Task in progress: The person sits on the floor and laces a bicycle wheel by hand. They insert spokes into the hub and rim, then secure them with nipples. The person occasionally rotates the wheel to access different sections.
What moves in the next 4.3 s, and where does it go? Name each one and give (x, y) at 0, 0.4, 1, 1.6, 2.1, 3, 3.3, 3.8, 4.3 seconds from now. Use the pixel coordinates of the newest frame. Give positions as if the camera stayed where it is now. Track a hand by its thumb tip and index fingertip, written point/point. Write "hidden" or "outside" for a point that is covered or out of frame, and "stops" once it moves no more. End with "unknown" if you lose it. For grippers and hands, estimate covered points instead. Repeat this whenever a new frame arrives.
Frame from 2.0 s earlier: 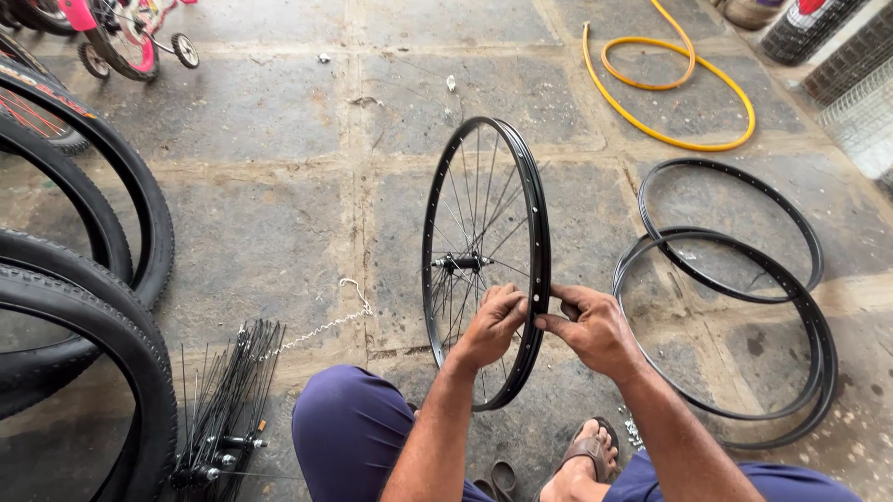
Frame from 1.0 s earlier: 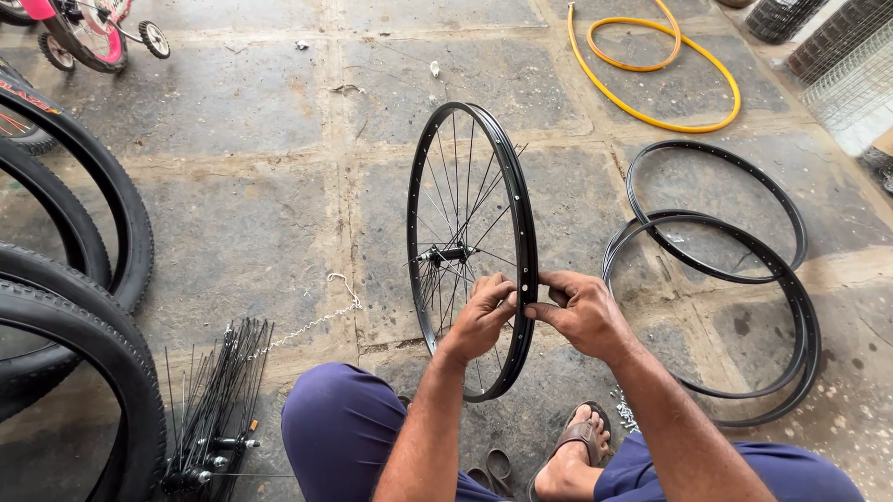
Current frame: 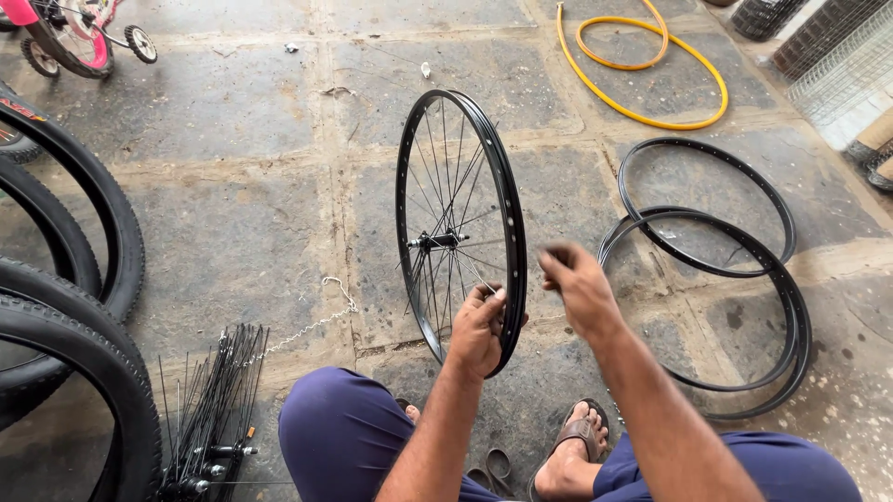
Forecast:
black spoked bicycle wheel: (458, 238) (465, 251) (470, 250) (468, 252) (472, 251) (471, 253) (476, 252) (450, 244) (427, 218)
left hand: (498, 289)/(499, 285) (509, 292)/(507, 284) (513, 293)/(509, 286) (510, 291)/(508, 285) (519, 295)/(513, 287) (512, 299)/(509, 285) (520, 304)/(516, 288) (430, 308)/(451, 300) (442, 315)/(440, 297)
right hand: (542, 264)/(540, 253) (567, 344)/(564, 336) (551, 319)/(551, 309) (530, 310)/(531, 301) (533, 311)/(551, 290) (534, 287)/(542, 267) (510, 259)/(532, 251) (460, 231)/(476, 220) (490, 204)/(494, 201)

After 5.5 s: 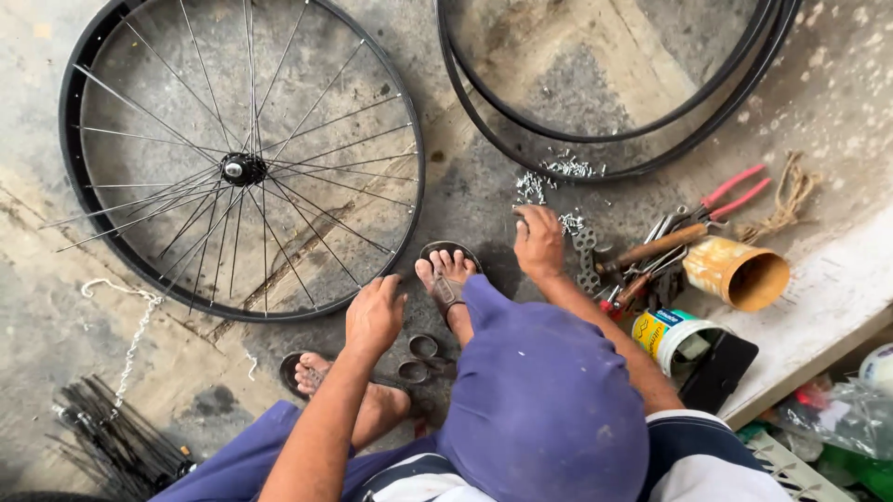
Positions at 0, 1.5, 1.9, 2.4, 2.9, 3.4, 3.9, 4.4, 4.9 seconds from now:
black spoked bicycle wheel: (243, 159) (243, 159) (256, 164) (249, 162) (264, 158) (269, 158) (265, 160) (265, 152) (264, 149)
left hand: (404, 298)/(398, 279) (363, 217)/(366, 214) (408, 227)/(396, 230) (411, 214)/(403, 220) (427, 205)/(419, 208) (433, 205)/(425, 207) (427, 207)/(419, 211) (440, 222)/(433, 218) (433, 205)/(432, 206)
right hand: (521, 221)/(519, 207) (551, 191)/(544, 203) (509, 218)/(503, 214) (483, 223)/(476, 218) (475, 218)/(473, 209) (469, 220)/(470, 211) (465, 220)/(467, 206) (465, 217)/(464, 209) (462, 215)/(459, 202)

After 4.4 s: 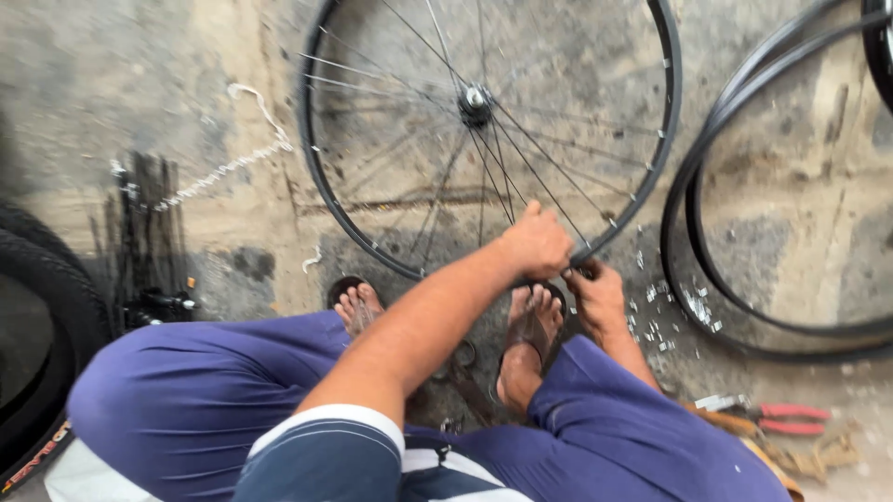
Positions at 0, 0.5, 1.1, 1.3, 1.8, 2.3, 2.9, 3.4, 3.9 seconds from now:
black spoked bicycle wheel: (483, 105) (485, 101) (485, 103) (483, 104) (481, 107) (479, 107) (485, 104) (506, 103) (507, 103)
left hand: (557, 265)/(549, 257) (563, 248)/(556, 246) (559, 253)/(560, 249) (562, 255)/(561, 245) (565, 253)/(568, 247) (527, 225)/(507, 198) (552, 249)/(536, 239) (589, 245)/(576, 233) (591, 247)/(579, 236)
right hand: (566, 273)/(567, 265) (565, 269)/(568, 256) (577, 268)/(571, 258) (575, 267)/(571, 259) (579, 270)/(574, 262) (584, 266)/(574, 259) (612, 248)/(614, 238) (609, 274)/(611, 266) (606, 277)/(610, 267)

